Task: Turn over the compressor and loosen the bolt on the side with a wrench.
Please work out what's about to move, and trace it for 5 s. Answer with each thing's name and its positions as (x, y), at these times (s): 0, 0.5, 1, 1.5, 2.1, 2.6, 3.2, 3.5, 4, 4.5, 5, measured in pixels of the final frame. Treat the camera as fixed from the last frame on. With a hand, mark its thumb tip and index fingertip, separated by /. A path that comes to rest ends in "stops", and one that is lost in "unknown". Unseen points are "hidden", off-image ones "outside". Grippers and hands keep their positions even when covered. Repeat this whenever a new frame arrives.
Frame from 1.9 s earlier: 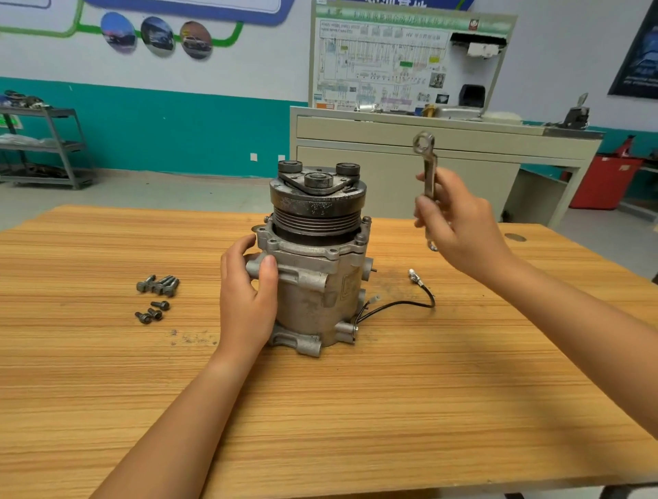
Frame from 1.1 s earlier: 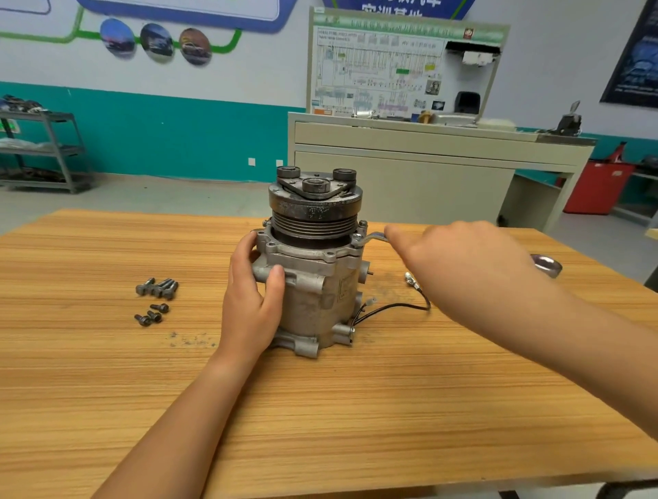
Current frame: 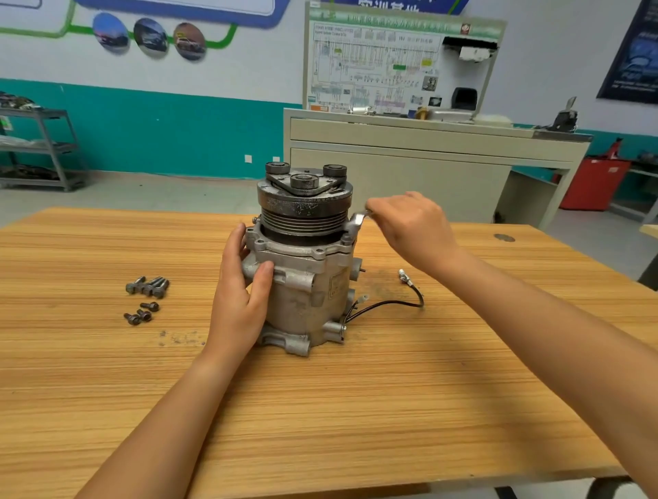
silver offset ring wrench: (370, 213) (409, 249) (428, 251) (370, 209) (405, 243) (426, 253) (392, 218) (363, 210) (406, 250) (423, 251) (375, 215)
right hand: (377, 212)/(374, 210) (404, 249)/(372, 212) (404, 246)/(362, 195) (384, 209)/(372, 206) (412, 242)/(382, 206) (413, 253)/(386, 232) (427, 228)/(405, 210) (372, 210)/(364, 201) (400, 249)/(381, 218) (417, 251)/(389, 222) (388, 216)/(381, 210)

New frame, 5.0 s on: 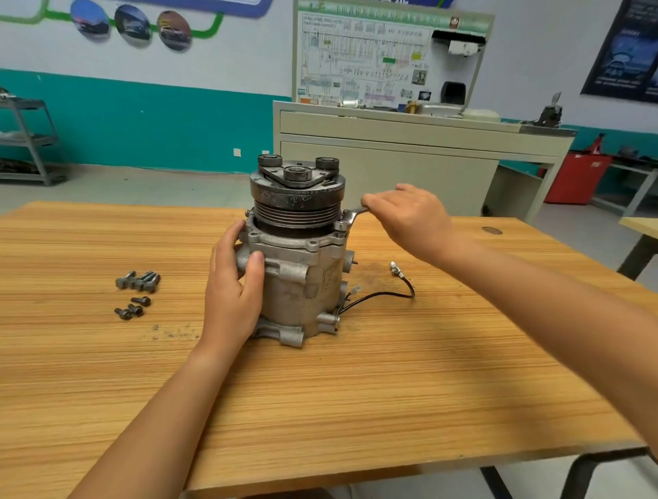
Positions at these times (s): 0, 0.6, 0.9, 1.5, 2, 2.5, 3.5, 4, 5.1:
silver offset ring wrench: (368, 208) (413, 244) (416, 243) (410, 212) (396, 175) (404, 242) (352, 205) (398, 240) (355, 208)
right hand: (381, 209)/(374, 203) (404, 240)/(372, 201) (415, 242)/(372, 199) (411, 213)/(364, 191) (391, 192)/(384, 171) (391, 238)/(356, 196) (367, 215)/(351, 209) (396, 243)/(373, 206) (359, 211)/(350, 206)

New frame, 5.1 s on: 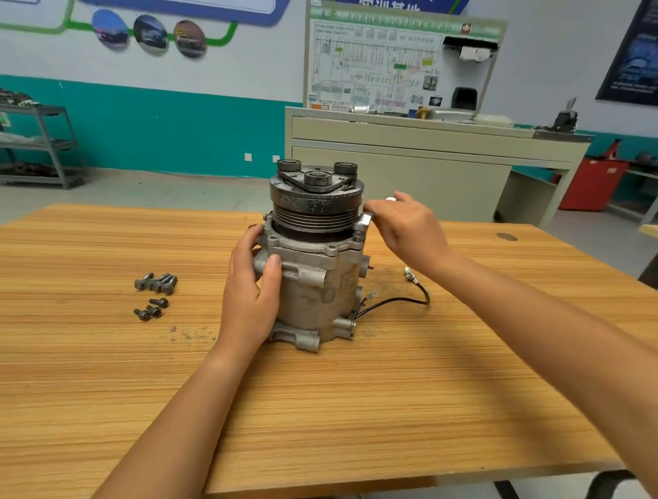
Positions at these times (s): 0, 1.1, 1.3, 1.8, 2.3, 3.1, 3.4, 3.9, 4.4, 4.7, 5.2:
silver offset ring wrench: (372, 213) (416, 230) (388, 220) (422, 236) (448, 230) (434, 241) (438, 248) (376, 212) (417, 229) (441, 255) (438, 251)
left hand: (274, 255)/(264, 222) (272, 249)/(249, 213) (260, 244)/(240, 211) (261, 245)/(254, 223) (261, 247)/(251, 225) (262, 252)/(257, 239) (268, 258)/(259, 245) stops
right hand: (376, 216)/(368, 211) (415, 236)/(388, 206) (411, 235)/(390, 219) (394, 232)/(370, 205) (421, 222)/(390, 208) (414, 240)/(384, 220) (406, 241)/(367, 195) (386, 213)/(373, 209) (418, 241)/(397, 196) (427, 252)/(385, 200) (416, 243)/(367, 193)

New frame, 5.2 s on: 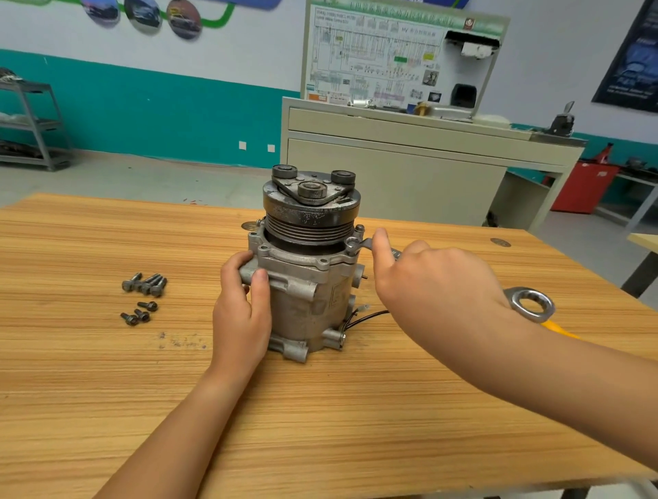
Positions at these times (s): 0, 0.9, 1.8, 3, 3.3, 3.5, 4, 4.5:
silver offset ring wrench: (437, 271) (405, 228) (427, 270) (408, 206) (413, 256) (421, 263) (428, 244) (368, 219)
right hand: (415, 261)/(368, 207) (425, 246)/(393, 222) (411, 260)/(383, 210) (396, 212)/(396, 184) (403, 254)/(388, 230) (402, 254)/(385, 237) (407, 246)/(387, 235) (380, 229)/(361, 216)

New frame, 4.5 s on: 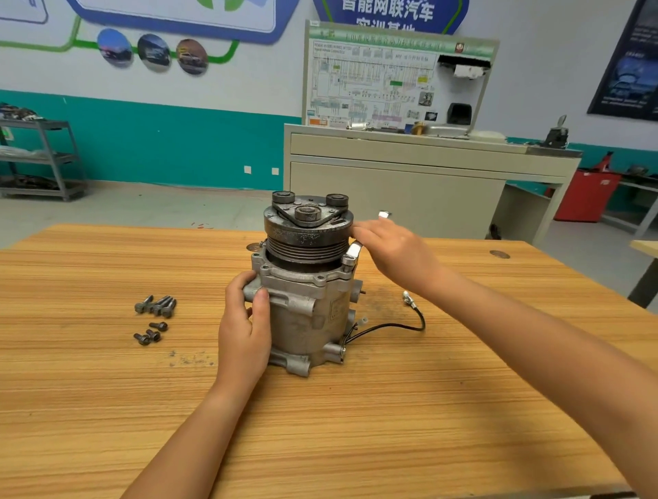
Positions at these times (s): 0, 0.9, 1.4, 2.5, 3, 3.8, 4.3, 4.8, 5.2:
silver offset ring wrench: (363, 238) (412, 287) (370, 247) (432, 278) (430, 266) (361, 237) (404, 270) (427, 276) (391, 235)
right hand: (375, 246)/(356, 235) (376, 272)/(348, 233) (378, 250)/(366, 242) (390, 277)/(360, 226) (399, 260)/(353, 223) (366, 241)/(353, 227) (403, 271)/(381, 243) (399, 267)/(368, 225) (405, 241)/(374, 222)

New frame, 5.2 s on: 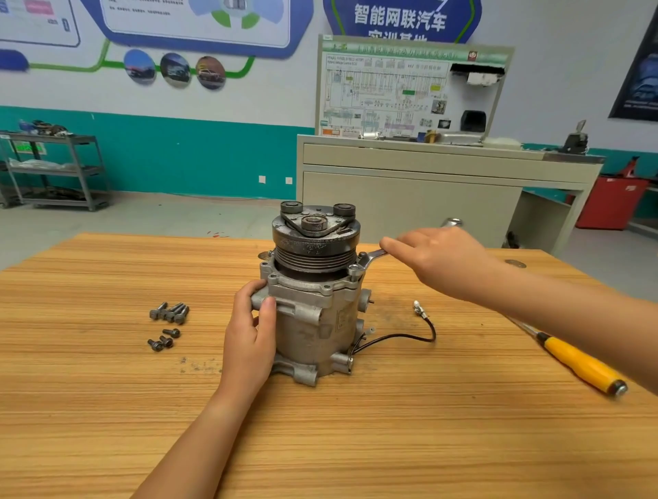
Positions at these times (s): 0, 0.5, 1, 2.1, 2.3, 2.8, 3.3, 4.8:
silver offset ring wrench: (399, 245) (407, 234) (436, 290) (427, 295) (434, 268) (397, 240) (434, 288) (415, 285)
right hand: (413, 251)/(381, 231) (408, 246)/(398, 208) (421, 285)/(384, 234) (411, 286)/(370, 245) (413, 270)/(372, 229) (393, 240)/(384, 226) (427, 284)/(382, 233) (424, 287)/(391, 253)

